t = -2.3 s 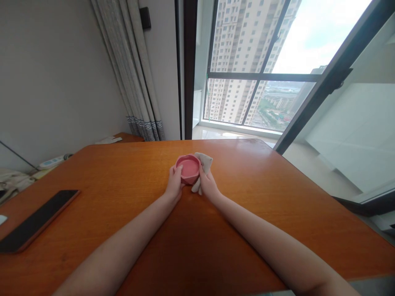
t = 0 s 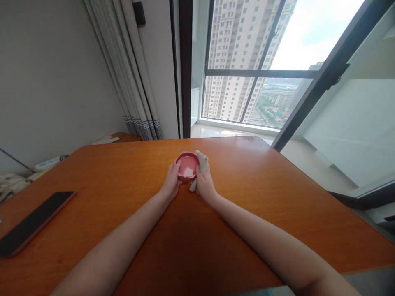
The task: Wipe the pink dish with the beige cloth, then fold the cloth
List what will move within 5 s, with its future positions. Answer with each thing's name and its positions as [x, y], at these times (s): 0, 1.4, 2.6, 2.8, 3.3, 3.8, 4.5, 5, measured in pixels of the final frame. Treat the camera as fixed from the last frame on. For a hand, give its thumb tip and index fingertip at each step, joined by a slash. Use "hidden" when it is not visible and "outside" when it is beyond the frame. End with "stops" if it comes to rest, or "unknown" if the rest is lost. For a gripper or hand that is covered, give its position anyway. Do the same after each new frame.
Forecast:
left hand: [180, 160]/[182, 158] [184, 163]/[186, 164] [182, 164]/[183, 161] [177, 164]/[179, 162] [180, 164]/[184, 162] [176, 165]/[177, 163] stops

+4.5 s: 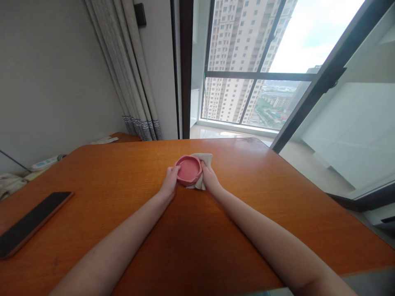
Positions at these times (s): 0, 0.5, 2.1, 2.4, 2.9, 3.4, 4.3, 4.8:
pink dish: [188, 169] [188, 169] [184, 165] [202, 166] [233, 161] stops
beige cloth: [203, 169] [200, 174] [186, 201] [186, 201] [186, 201] [186, 201] [186, 195] [180, 180]
left hand: [180, 165]/[179, 167] [180, 165]/[178, 166] [175, 163]/[176, 161] [189, 168]/[189, 164] [194, 176]/[195, 176] [198, 186]/[197, 185] [189, 178]/[190, 178] unknown
right hand: [200, 160]/[196, 159] [201, 161]/[195, 160] [200, 161]/[195, 160] [208, 160]/[204, 155] [242, 157]/[238, 154] [242, 159]/[239, 159] [196, 178]/[197, 182] [205, 181]/[204, 176]

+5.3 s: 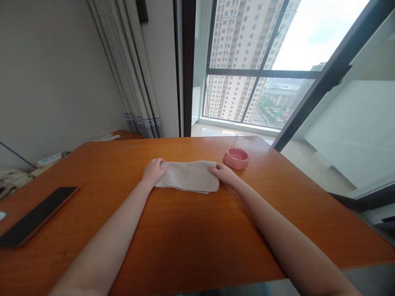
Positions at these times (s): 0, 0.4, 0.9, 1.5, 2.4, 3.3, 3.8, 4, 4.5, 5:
beige cloth: [188, 177] [188, 174] [186, 172] [187, 173] [186, 172] [179, 175] [181, 175] [186, 177] [205, 181] [257, 192]
left hand: [167, 166]/[164, 163] [166, 165]/[164, 163] [162, 165]/[163, 160] [160, 165]/[164, 162] [159, 171]/[154, 174] [190, 186]/[195, 183] [193, 190]/[198, 184] [181, 176]/[183, 173] [192, 190]/[197, 185] [190, 189]/[192, 180]
right hand: [207, 169]/[207, 171] [213, 170]/[216, 157] [215, 172]/[213, 168] [216, 173]/[213, 171] [202, 175]/[207, 165] [194, 186]/[191, 177] [204, 177]/[198, 163] [203, 173]/[197, 163] [192, 182]/[195, 171] [253, 197]/[242, 180]

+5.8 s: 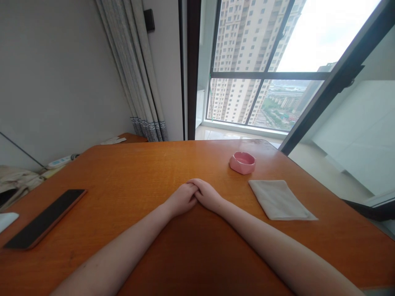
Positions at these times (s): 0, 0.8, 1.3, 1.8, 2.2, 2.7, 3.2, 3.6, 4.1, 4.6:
pink dish: [243, 163] [243, 163] [243, 162] [212, 165] [173, 170] [127, 169] stops
beige cloth: [279, 200] [279, 200] [279, 200] [279, 200] [279, 200] [279, 200] [279, 200] [254, 199] [200, 199] [146, 208]
left hand: [196, 197]/[202, 192] [196, 196]/[203, 192] [196, 196]/[203, 194] [191, 186]/[195, 173] [175, 186]/[169, 185] [139, 173]/[133, 172] [141, 175]/[135, 174] [164, 176]/[166, 168] [199, 207]/[201, 191] [138, 218]/[148, 198]
right hand: [195, 191]/[186, 185] [199, 190]/[188, 183] [233, 166]/[237, 163] [213, 178]/[215, 177] [198, 191]/[192, 181] [219, 171]/[216, 167] [253, 174]/[252, 172] [234, 186]/[233, 184] [217, 169]/[215, 166] [216, 173]/[212, 173]

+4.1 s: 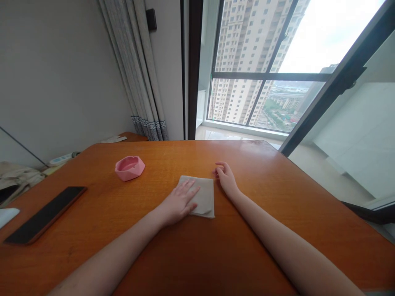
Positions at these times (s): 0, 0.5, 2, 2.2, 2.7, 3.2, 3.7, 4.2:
pink dish: [130, 168] [130, 168] [130, 168] [130, 168] [130, 168] [140, 164] [194, 175] [195, 177]
beige cloth: [197, 197] [145, 205] [106, 208] stops
left hand: [197, 206]/[200, 190] [137, 215]/[147, 196] [202, 187]/[205, 185] [202, 186]/[205, 186] [170, 167]/[169, 159] [150, 168]/[145, 169] [202, 190]/[196, 188] [192, 186]/[193, 174]
right hand: [216, 168]/[215, 165] [216, 173]/[212, 173] [202, 182]/[195, 176] [201, 182]/[196, 176] [205, 176]/[202, 176] [206, 174]/[203, 175] [208, 167]/[205, 172] [209, 166]/[205, 172]

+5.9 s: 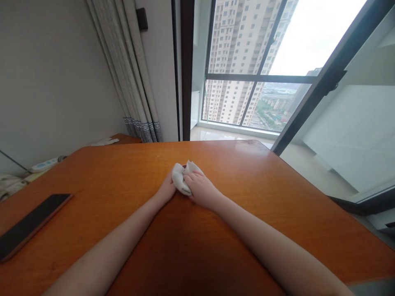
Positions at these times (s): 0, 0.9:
beige cloth: [184, 178] [188, 186]

